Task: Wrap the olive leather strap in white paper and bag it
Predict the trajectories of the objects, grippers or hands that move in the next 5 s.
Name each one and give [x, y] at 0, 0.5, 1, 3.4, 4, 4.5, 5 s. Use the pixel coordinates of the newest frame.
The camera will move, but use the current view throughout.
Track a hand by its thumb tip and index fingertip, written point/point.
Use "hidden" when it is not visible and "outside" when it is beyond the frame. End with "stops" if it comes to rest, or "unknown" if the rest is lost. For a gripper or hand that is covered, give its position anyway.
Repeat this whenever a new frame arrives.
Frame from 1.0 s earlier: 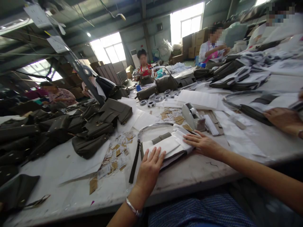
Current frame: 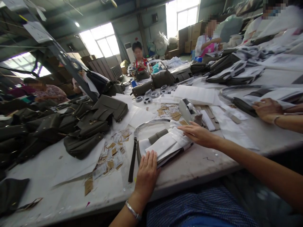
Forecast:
olive leather handbag: [161, 144] [161, 144] [162, 144] [160, 144] [160, 144] [153, 137] [156, 136]
white paper strip: hidden hidden hidden [239, 139] [213, 163] [171, 147] hidden
left hand: [159, 166]/[156, 154] [156, 166]/[157, 154] [156, 166]/[156, 155] [155, 165]/[156, 154] [156, 165]/[156, 154] [148, 162]/[140, 153] [149, 161]/[144, 151]
right hand: [184, 135]/[176, 131] [177, 133]/[176, 134] [177, 160]/[172, 159] [239, 122]/[242, 129] [216, 156]/[211, 151] [180, 182]/[171, 160] [160, 164]/[160, 162]

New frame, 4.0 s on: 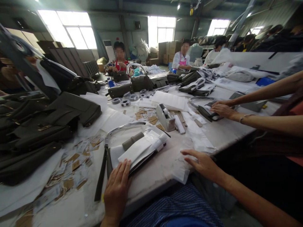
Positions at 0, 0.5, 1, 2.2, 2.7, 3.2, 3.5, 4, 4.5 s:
olive leather handbag: [135, 149] [127, 143] [130, 142] [143, 159] [147, 159] [149, 156] stops
white paper strip: [183, 164] [147, 152] hidden [124, 141] [123, 158] [135, 172] [139, 177] [137, 175] [135, 163]
left hand: [130, 174]/[129, 162] [120, 172]/[111, 163] [121, 171]/[116, 161] [140, 181]/[143, 172] [140, 183]/[144, 171] [142, 184]/[139, 174] [137, 184]/[138, 173] [137, 184]/[141, 171] [146, 187]/[140, 170]
right hand: [185, 157]/[181, 152] [154, 188]/[146, 166] [134, 173]/[134, 170] [117, 140]/[123, 139] [129, 155]/[130, 155] [145, 178]/[142, 183] [149, 187]/[144, 192] [153, 198]/[144, 193] [147, 179]/[138, 171]

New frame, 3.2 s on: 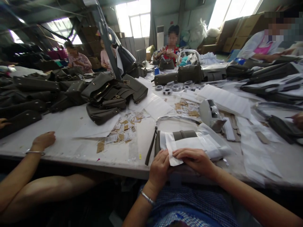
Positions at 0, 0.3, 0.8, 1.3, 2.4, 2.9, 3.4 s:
white paper strip: [171, 150] [174, 155] [173, 153] [172, 143] [174, 170] [173, 176] [179, 182]
right hand: [181, 158]/[177, 160] [183, 167]/[178, 168] [185, 177]/[178, 168] [179, 161]/[174, 150] [183, 181]/[175, 182] [179, 186]/[171, 188] [190, 194]/[182, 196]

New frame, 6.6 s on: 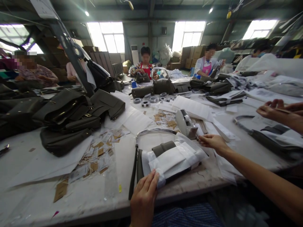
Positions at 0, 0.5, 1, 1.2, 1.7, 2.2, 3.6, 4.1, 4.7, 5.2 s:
olive leather handbag: [168, 158] [168, 159] [166, 160] [164, 161] [167, 163] [166, 163] [165, 162] [169, 160] [158, 156] [167, 153]
white paper strip: [155, 165] [155, 167] [154, 167] [153, 166] [150, 167] [153, 172] [152, 166] [155, 170] [151, 171] [157, 176]
left hand: [150, 186]/[159, 173] [150, 185]/[159, 173] [154, 185]/[158, 174] [155, 186]/[158, 174] [155, 185]/[158, 174] [155, 185]/[159, 175] [155, 188]/[160, 176] [136, 160]/[136, 157] [136, 167]/[133, 157] [138, 181]/[139, 175]
right hand: [197, 136]/[199, 139] [206, 133]/[208, 134] [187, 163]/[190, 163] [170, 174]/[175, 170] [157, 170]/[158, 165] [158, 172]/[156, 166] [143, 149]/[153, 153] [175, 136]/[177, 131] [170, 130]/[170, 120] [146, 178]/[146, 171]

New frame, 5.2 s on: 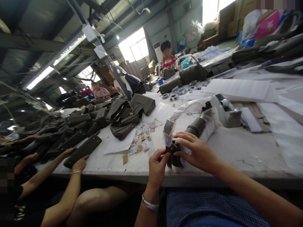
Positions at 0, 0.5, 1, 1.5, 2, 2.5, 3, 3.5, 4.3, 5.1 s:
olive leather handbag: [193, 134] [195, 134] [196, 133] [197, 133] [195, 133] [194, 135] [198, 137] [196, 136] [171, 98] [167, 105]
white paper strip: [186, 151] hidden hidden hidden hidden hidden [192, 148] [190, 147] hidden hidden
coiled olive strap in white paper: [174, 97] [174, 97] [174, 97] [174, 97] [174, 97] [174, 97] [174, 97] [174, 97] [174, 97] [187, 84]
left hand: [170, 153]/[170, 150] [171, 150]/[171, 148] [170, 150]/[171, 148] [171, 148]/[171, 147] [173, 148]/[172, 147] [170, 147]/[169, 144] [183, 114]/[183, 124] [172, 121]/[182, 135] [158, 96]/[165, 104] [156, 103]/[162, 113]
right hand: [176, 151]/[175, 146] [177, 150]/[175, 146] [177, 149]/[175, 146] [175, 149]/[175, 145] [178, 148]/[177, 145] [183, 151]/[179, 140] [219, 135]/[214, 129] [204, 99]/[201, 102] [180, 91]/[179, 92] [184, 83]/[185, 88]

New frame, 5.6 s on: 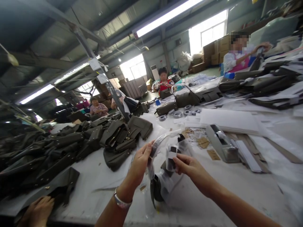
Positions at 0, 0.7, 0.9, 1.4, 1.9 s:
olive leather handbag: [168, 173] [168, 177] [170, 179] [176, 169] [182, 172]
white paper strip: [165, 180] [165, 187] [166, 186] [172, 182] [179, 186]
coiled olive strap in white paper: [172, 158] [156, 152] [159, 152] [161, 149] [167, 156]
left hand: [152, 143]/[158, 142] [152, 153]/[152, 146] [155, 154]/[160, 152] [159, 151]/[158, 147] [171, 162]/[167, 159]
right hand: [173, 157]/[171, 165] [157, 161]/[153, 150] [158, 159]/[154, 152] [227, 160]/[223, 157] [247, 159]/[249, 161]

